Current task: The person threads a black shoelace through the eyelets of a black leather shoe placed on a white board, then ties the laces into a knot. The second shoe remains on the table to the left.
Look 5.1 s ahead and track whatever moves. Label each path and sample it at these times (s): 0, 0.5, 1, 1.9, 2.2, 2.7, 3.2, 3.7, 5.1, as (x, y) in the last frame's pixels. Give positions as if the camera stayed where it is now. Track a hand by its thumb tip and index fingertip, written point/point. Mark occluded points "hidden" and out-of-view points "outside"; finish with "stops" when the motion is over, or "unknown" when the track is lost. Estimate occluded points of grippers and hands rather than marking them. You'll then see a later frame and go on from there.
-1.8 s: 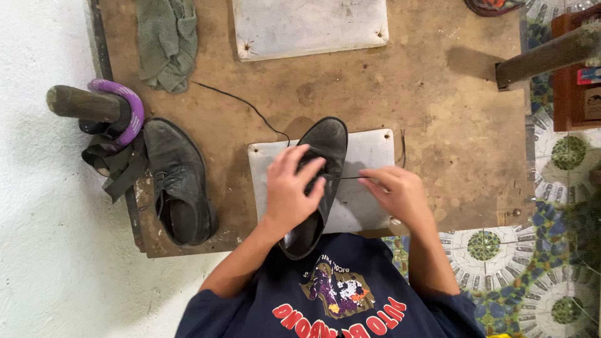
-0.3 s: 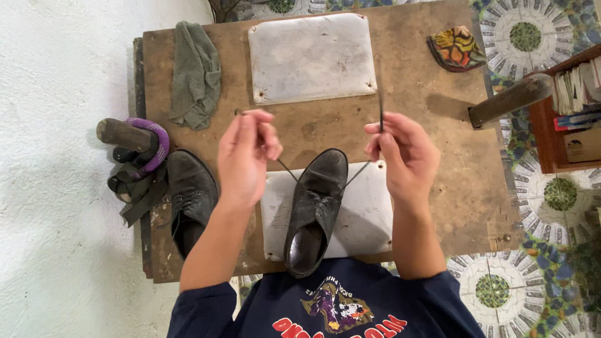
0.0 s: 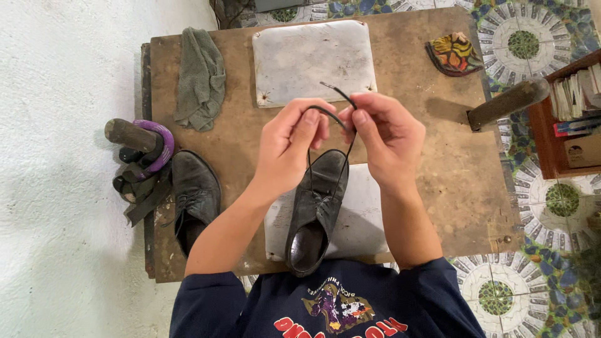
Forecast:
black shoelace: (322, 192) (326, 190) (332, 182) (326, 201) (335, 201) (336, 208) (337, 209) (342, 214) (335, 210)
left hand: (313, 114)/(329, 111) (314, 96)/(325, 89) (327, 106)/(337, 103) (337, 213)/(336, 196) (334, 212)/(333, 200) (334, 218)/(333, 206) stops
right hand: (359, 113)/(356, 98) (374, 90)/(376, 71) (376, 97)/(381, 83) (341, 210)/(336, 200) (341, 210)/(338, 201) (340, 215)/(340, 209) (341, 217)/(341, 211) (338, 218)/(356, 204) (338, 218)/(341, 214)

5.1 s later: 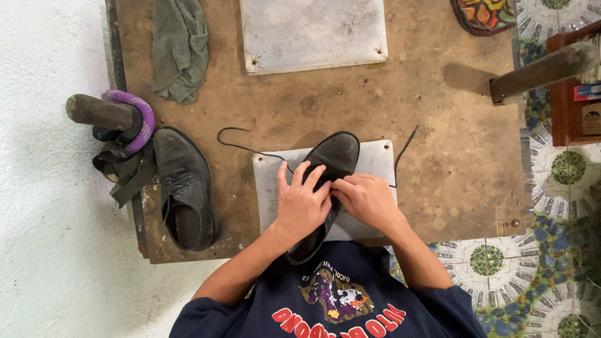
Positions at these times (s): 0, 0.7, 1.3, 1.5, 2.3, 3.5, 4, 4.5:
black shoelace: (332, 186) (348, 190) (335, 195) (330, 190) (342, 206) (342, 200) (331, 187) (338, 187)
left hand: (329, 197)/(329, 182) (296, 186)/(291, 158) (291, 215)/(312, 210) (317, 146)/(324, 137) (369, 72)/(369, 57) (323, 109)/(328, 113) (272, 153)/(267, 144) (335, 199)/(340, 180)
right hand: (335, 194)/(338, 189) (422, 196)/(423, 187) (409, 202)/(389, 178) (361, 139)/(362, 121) (392, 56)/(389, 43) (430, 112)/(425, 112) (374, 184)/(375, 165) (340, 198)/(338, 189)

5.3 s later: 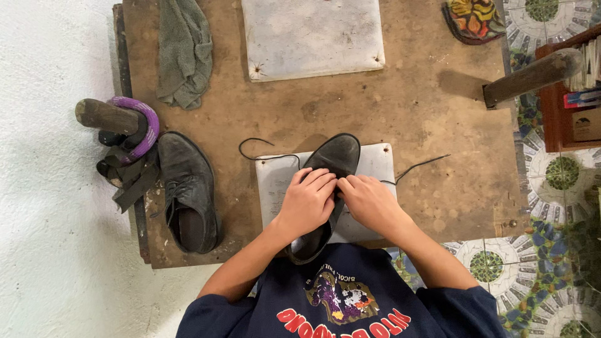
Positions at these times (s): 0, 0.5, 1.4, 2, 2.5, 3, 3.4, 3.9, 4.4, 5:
black leather shoe: (322, 198) (322, 198) (322, 196) (323, 211) stops
black shoelace: (336, 183) (335, 186) (339, 190) (344, 189) (345, 189) (340, 200) (355, 213) (353, 215) (353, 214) (335, 185)
left hand: (330, 195)/(334, 180) (329, 197)/(333, 183) (320, 184)/(322, 169) (273, 163)/(270, 161) (279, 215)/(286, 212) (323, 155)/(329, 146) (366, 101)/(355, 109) (377, 93)/(367, 97) (373, 89)/(359, 97) (321, 169)/(323, 165)
right hand: (341, 197)/(342, 188) (339, 196)/(340, 189) (347, 194)/(350, 189) (466, 193)/(469, 186) (491, 198)/(460, 191) (386, 135)/(379, 120) (415, 100)/(458, 57) (395, 91)/(415, 63) (381, 93)/(410, 58) (359, 162)/(366, 145)

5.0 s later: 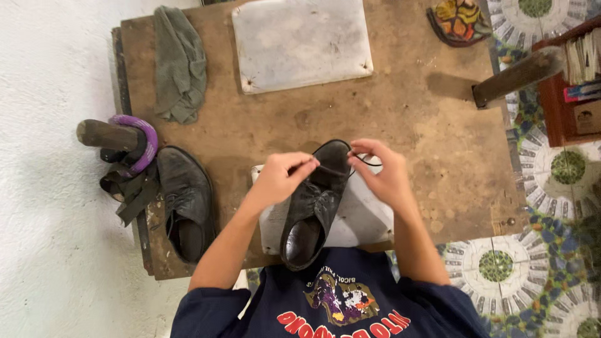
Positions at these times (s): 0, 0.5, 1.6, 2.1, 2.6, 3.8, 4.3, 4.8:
black shoelace: (329, 180) (330, 190) (325, 195) (324, 197) (321, 191) (338, 179) (338, 181) (334, 184)
left hand: (314, 166)/(316, 162) (320, 185)/(321, 181) (307, 194)/(305, 191) (315, 194)/(315, 199) (309, 187)/(314, 195) (328, 197)/(330, 192) (315, 192)/(324, 178) (323, 192)/(322, 189)
right hand: (350, 158)/(354, 141) (319, 227)/(329, 201) (342, 203)/(345, 194) (332, 200)/(327, 202) (331, 187)/(327, 194) (330, 218)/(333, 195) (334, 217)/(331, 193) (336, 212)/(331, 193)

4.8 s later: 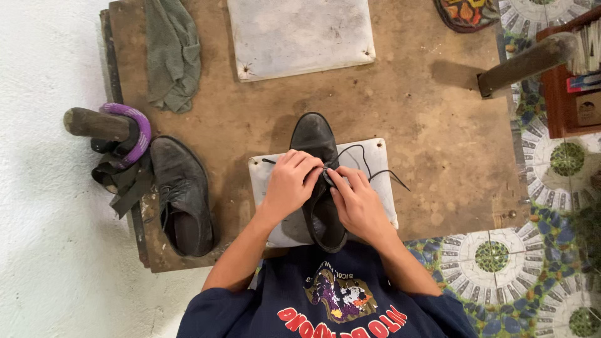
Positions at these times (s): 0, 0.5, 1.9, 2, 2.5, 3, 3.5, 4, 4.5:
black leather shoe: (318, 181) (319, 183) (315, 190) (315, 190) (314, 192) stops
black shoelace: (333, 161) (334, 162) (320, 176) (320, 176) (318, 179) (324, 179) stops
left hand: (320, 169)/(319, 165) (320, 172)/(320, 168) (292, 178)/(293, 167) (296, 178)/(301, 168) (287, 177)/(290, 167) (315, 189)/(314, 182) (327, 186)/(324, 186) stops
right hand: (333, 190)/(330, 170) (332, 191)/(331, 173) (328, 197)/(335, 180) (321, 207)/(332, 182) (325, 201)/(331, 183) (333, 197)/(334, 184) (343, 196)/(340, 186) (345, 194)/(340, 186) (342, 202)/(335, 189)

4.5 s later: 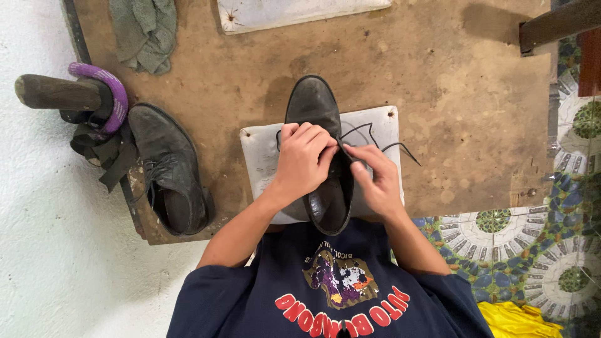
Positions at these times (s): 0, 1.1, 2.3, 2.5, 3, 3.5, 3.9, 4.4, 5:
black shoelace: (341, 140) (342, 141) (380, 156) (367, 148) (348, 153) (354, 151) (364, 162) (376, 159) (376, 142)
left hand: (336, 147)/(331, 147) (334, 152)/(331, 146) (344, 171)/(333, 157) (340, 172)/(330, 158) (320, 144)/(314, 138) (321, 166)/(323, 153) (337, 171)/(346, 162) (330, 172)/(321, 151) (323, 168)/(316, 159)
right hand: (354, 165)/(347, 149) (346, 148)/(347, 144) (506, 179)/(505, 177) (576, 215)/(574, 208) (356, 159)/(359, 146) (363, 160)/(363, 157) (370, 167)/(373, 165) (428, 180)/(431, 173) (493, 154)/(501, 154)

